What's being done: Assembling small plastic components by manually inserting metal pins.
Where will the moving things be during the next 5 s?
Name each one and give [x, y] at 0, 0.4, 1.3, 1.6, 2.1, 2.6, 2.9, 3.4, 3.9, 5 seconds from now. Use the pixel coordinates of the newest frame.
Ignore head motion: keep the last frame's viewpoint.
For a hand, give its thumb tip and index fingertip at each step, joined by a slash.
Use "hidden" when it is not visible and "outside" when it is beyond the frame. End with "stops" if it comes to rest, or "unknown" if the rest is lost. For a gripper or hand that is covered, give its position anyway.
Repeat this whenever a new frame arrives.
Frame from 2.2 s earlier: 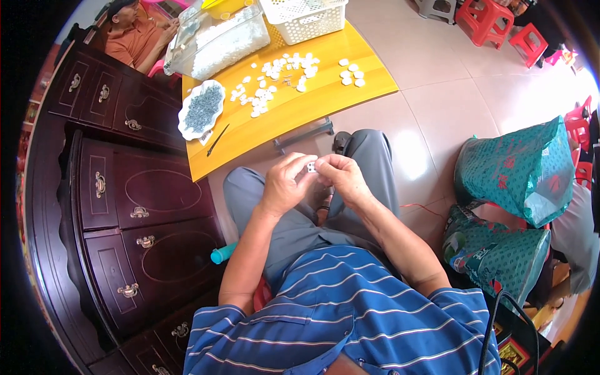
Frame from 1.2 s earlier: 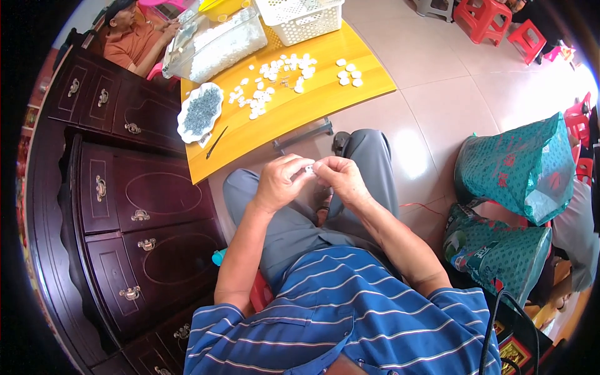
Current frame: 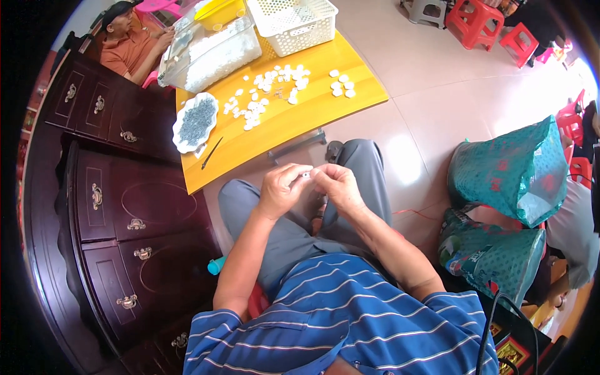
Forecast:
white oval plastic housing: [306, 174] [313, 164] [348, 101] stops
tiny metal pin: hidden hidden hidden hidden hidden hidden hidden hidden [299, 150] [277, 177]
left hand: [311, 176]/[310, 168] [308, 170]/[309, 155] [292, 116]/[289, 103] [295, 113]/[293, 101] [294, 118]/[290, 108] [293, 126]/[287, 122] [296, 137]/[288, 130] [297, 143]/[291, 140] [298, 156]/[296, 154] [276, 178]/[277, 175]
right hand: [314, 172]/[311, 177] [318, 160]/[314, 165] [352, 98]/[358, 100] [356, 97]/[361, 98] [318, 93]/[316, 91] [300, 94]/[303, 93] [299, 93]/[305, 93] [304, 98]/[312, 95] [332, 147]/[330, 144] [330, 163]/[325, 159]

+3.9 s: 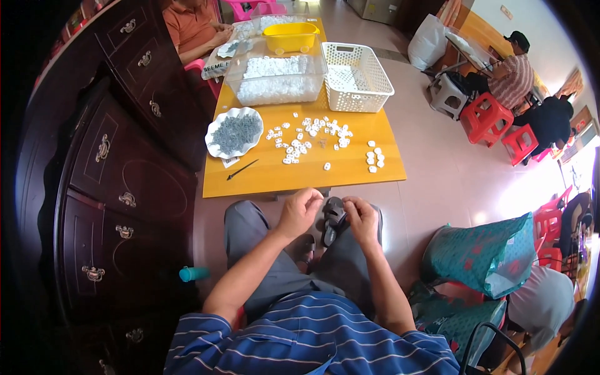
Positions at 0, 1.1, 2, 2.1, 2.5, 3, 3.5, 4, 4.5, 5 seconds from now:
small white plastic insert: hidden [340, 214] [337, 216] [336, 217] [337, 219] [326, 225] [325, 223] stops
tiny metal pin: [322, 197] [293, 213] [291, 224] [298, 226] [302, 230] [318, 228] [322, 226] [320, 217] stops
left hand: [319, 201]/[318, 199] [293, 213]/[294, 212] [289, 226]/[291, 223] [295, 228]/[297, 225] [299, 232]/[301, 229] [314, 232]/[317, 228] [318, 230]/[322, 227] [317, 219]/[317, 211] [321, 218]/[321, 208] [321, 219]/[321, 208]
right hand: [349, 202]/[346, 200] [343, 216]/[340, 211] [337, 220]/[336, 211] [335, 222]/[334, 213] [336, 221]/[334, 214] [329, 227]/[326, 223] [328, 223]/[327, 224] [334, 216]/[331, 219] [332, 219]/[330, 221] [331, 220]/[330, 221]

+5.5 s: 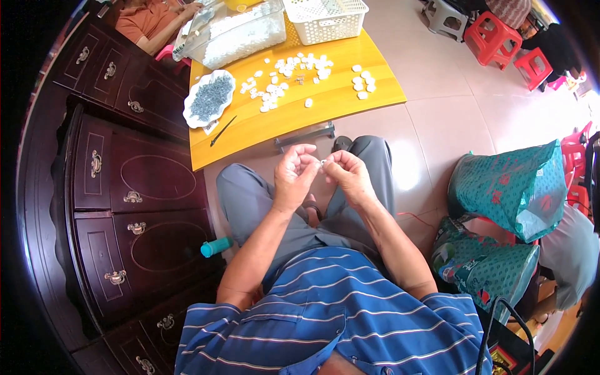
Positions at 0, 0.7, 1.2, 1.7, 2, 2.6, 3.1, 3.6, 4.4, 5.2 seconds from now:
white oval plastic housing: [308, 103] [308, 103] [311, 122] [315, 142] [321, 148] [325, 150] [326, 152] [328, 154] [332, 158] [334, 160]
small white plastic insert: [322, 163] [336, 152] [337, 151] [330, 155] [327, 157] [327, 157] [327, 157] hidden hidden hidden
left hand: [317, 164]/[313, 149] [305, 107]/[301, 98] [303, 107]/[301, 103] [310, 139]/[315, 138] [315, 145]/[321, 142] [317, 147]/[323, 143] [318, 150]/[323, 146] [320, 153]/[326, 148] [329, 165]/[330, 147] [327, 166]/[328, 151]
right hand: [324, 163]/[326, 164] [338, 152]/[334, 146] [339, 150]/[337, 146] [333, 156]/[331, 153] [331, 158]/[328, 155] [330, 158]/[328, 155] [329, 159]/[328, 156] [330, 159]/[328, 154] [336, 152]/[332, 156] [330, 153]/[324, 158]

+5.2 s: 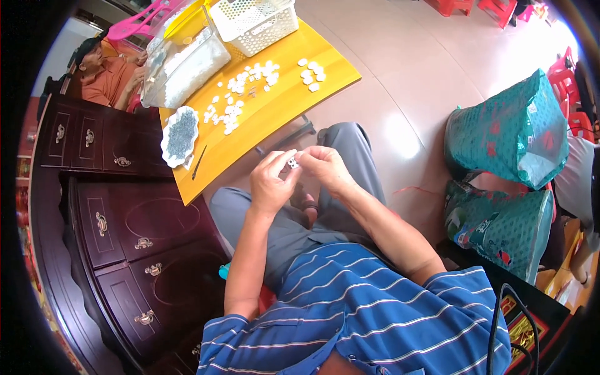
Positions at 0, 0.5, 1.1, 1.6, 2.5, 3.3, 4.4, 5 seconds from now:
left hand: [299, 168]/[294, 153] [298, 170]/[295, 153] [294, 168]/[294, 153] [295, 167]/[291, 151] [296, 161]/[297, 166] [297, 161]/[298, 165] [301, 164]/[296, 148] [299, 165]/[295, 151]

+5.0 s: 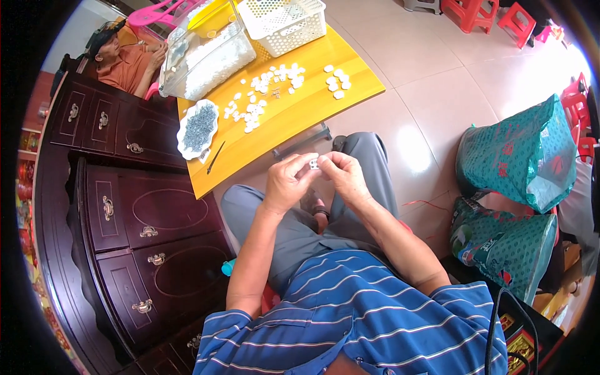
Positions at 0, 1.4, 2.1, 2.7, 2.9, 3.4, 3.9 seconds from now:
white oval plastic housing: [314, 164] [310, 170] [311, 168] [312, 167] [314, 167] [318, 158] [326, 97]
left hand: [318, 171]/[316, 156] [315, 175]/[315, 163] [315, 173]/[314, 162] [316, 171]/[315, 161] [317, 170]/[316, 161] [320, 160]/[319, 152] [326, 104]/[321, 97]

